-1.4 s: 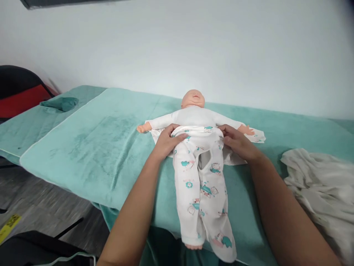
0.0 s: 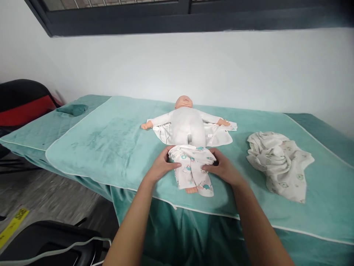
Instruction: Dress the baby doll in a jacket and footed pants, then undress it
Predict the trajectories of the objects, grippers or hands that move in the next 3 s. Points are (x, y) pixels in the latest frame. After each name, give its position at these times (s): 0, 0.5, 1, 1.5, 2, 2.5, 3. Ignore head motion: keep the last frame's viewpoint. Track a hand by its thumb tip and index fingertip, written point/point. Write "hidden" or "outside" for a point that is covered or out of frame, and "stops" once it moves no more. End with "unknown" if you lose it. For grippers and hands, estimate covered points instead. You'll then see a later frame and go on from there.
white pants with teal print: (192, 167) (196, 171) (205, 176) (190, 169) (174, 219) (175, 182) (174, 177)
left hand: (182, 165)/(179, 149) (184, 187)/(178, 157) (199, 193)/(190, 162) (172, 166)/(173, 152) (160, 222)/(168, 211) (127, 149)/(117, 158) (123, 159)/(113, 149)
right hand: (203, 166)/(205, 156) (206, 184)/(206, 158) (213, 187)/(210, 169) (213, 164)/(201, 155) (206, 224)/(215, 217) (199, 157)/(212, 153) (210, 144)/(216, 146)

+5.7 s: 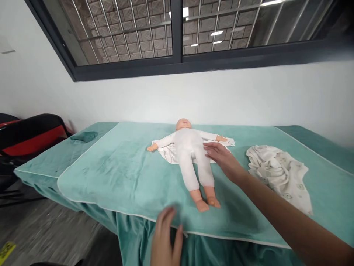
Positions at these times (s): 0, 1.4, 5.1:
baby doll: (189, 143) (135, 135) (145, 138)
white jacket with teal print: (170, 151) (190, 154) hidden
left hand: (180, 212)/(176, 196) (126, 150)/(128, 149) (189, 262)/(197, 254)
right hand: (207, 151)/(205, 146) (184, 135)/(189, 140) (303, 168)/(274, 157)

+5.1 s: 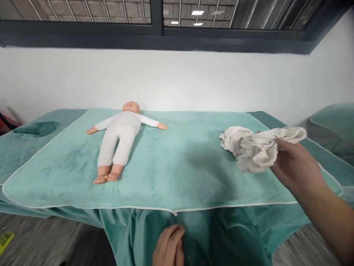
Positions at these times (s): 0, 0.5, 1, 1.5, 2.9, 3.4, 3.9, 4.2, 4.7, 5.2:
cream patterned footed pants: (263, 148) (183, 202) (214, 204) (267, 154) (276, 159) stops
cream long-sleeved baby jacket: (233, 139) (233, 139) (233, 139) (233, 139) (170, 155) (171, 166) (191, 167) (207, 179) (209, 148) (205, 159)
left hand: (179, 239)/(186, 230) (183, 222)/(177, 201) (200, 230)/(193, 200) (171, 204)/(172, 194) (150, 154)/(160, 148) (164, 155)/(162, 153) (149, 154)/(150, 157) (200, 154)/(200, 149) (154, 137)/(158, 126) (157, 136)/(153, 134)
right hand: (272, 144)/(250, 137) (196, 214)/(184, 188) (220, 205)/(211, 186) (266, 157)/(265, 143) (205, 148)/(197, 143) (187, 162)/(183, 156) (216, 134)/(217, 136) (204, 135)/(200, 135) (248, 132)/(231, 124) unknown

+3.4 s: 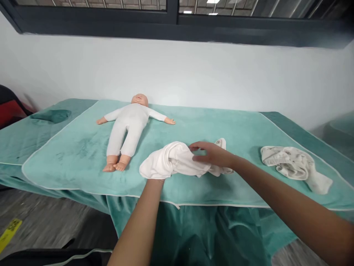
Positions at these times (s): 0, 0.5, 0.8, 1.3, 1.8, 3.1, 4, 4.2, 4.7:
cream long-sleeved baby jacket: (178, 160) (203, 162) (222, 175) (226, 143) (215, 155) (193, 138) (188, 141) (186, 144) (191, 139)
left hand: (170, 149)/(168, 147) (156, 147)/(158, 149) (210, 150)/(210, 145) (165, 129)/(169, 118) (165, 129)/(162, 127) (182, 131)/(180, 125) (155, 143)/(157, 135) (151, 144)/(151, 138) (147, 144)/(149, 136)
right hand: (193, 157)/(190, 151) (229, 131)/(229, 133) (216, 131)/(211, 131) (264, 130)/(246, 122) unknown

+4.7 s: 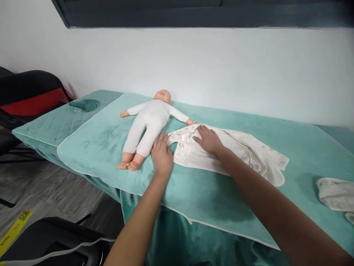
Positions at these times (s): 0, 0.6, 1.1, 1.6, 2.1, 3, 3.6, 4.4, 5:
cream long-sleeved baby jacket: (221, 150) (232, 152) (231, 152) (230, 151) (232, 151) (224, 151) (223, 153) (223, 153) (220, 152)
left hand: (166, 145)/(170, 136) (188, 159)/(184, 149) (174, 157)/(176, 154) (174, 156)/(177, 153) (168, 153)/(170, 151) (169, 153)/(172, 151) stops
right hand: (195, 137)/(197, 128) (203, 137)/(197, 134) (198, 136)/(196, 132) (198, 137)/(195, 136) (194, 145)/(194, 135) (236, 177)/(236, 169) (264, 178)/(262, 180) (297, 148)/(296, 145) (271, 148)/(270, 146)

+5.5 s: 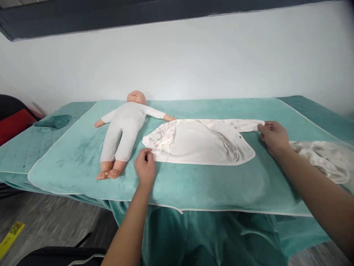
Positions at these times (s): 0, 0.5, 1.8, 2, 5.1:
baby doll: (128, 118) (128, 118) (128, 118) (128, 118) (142, 110)
cream long-sleeved baby jacket: (198, 141) (199, 141) (196, 143) (194, 143) (178, 140)
left hand: (149, 155)/(152, 152) (149, 154)/(152, 152) (161, 157)/(160, 150) (157, 154)/(157, 151) (130, 122)/(133, 119)

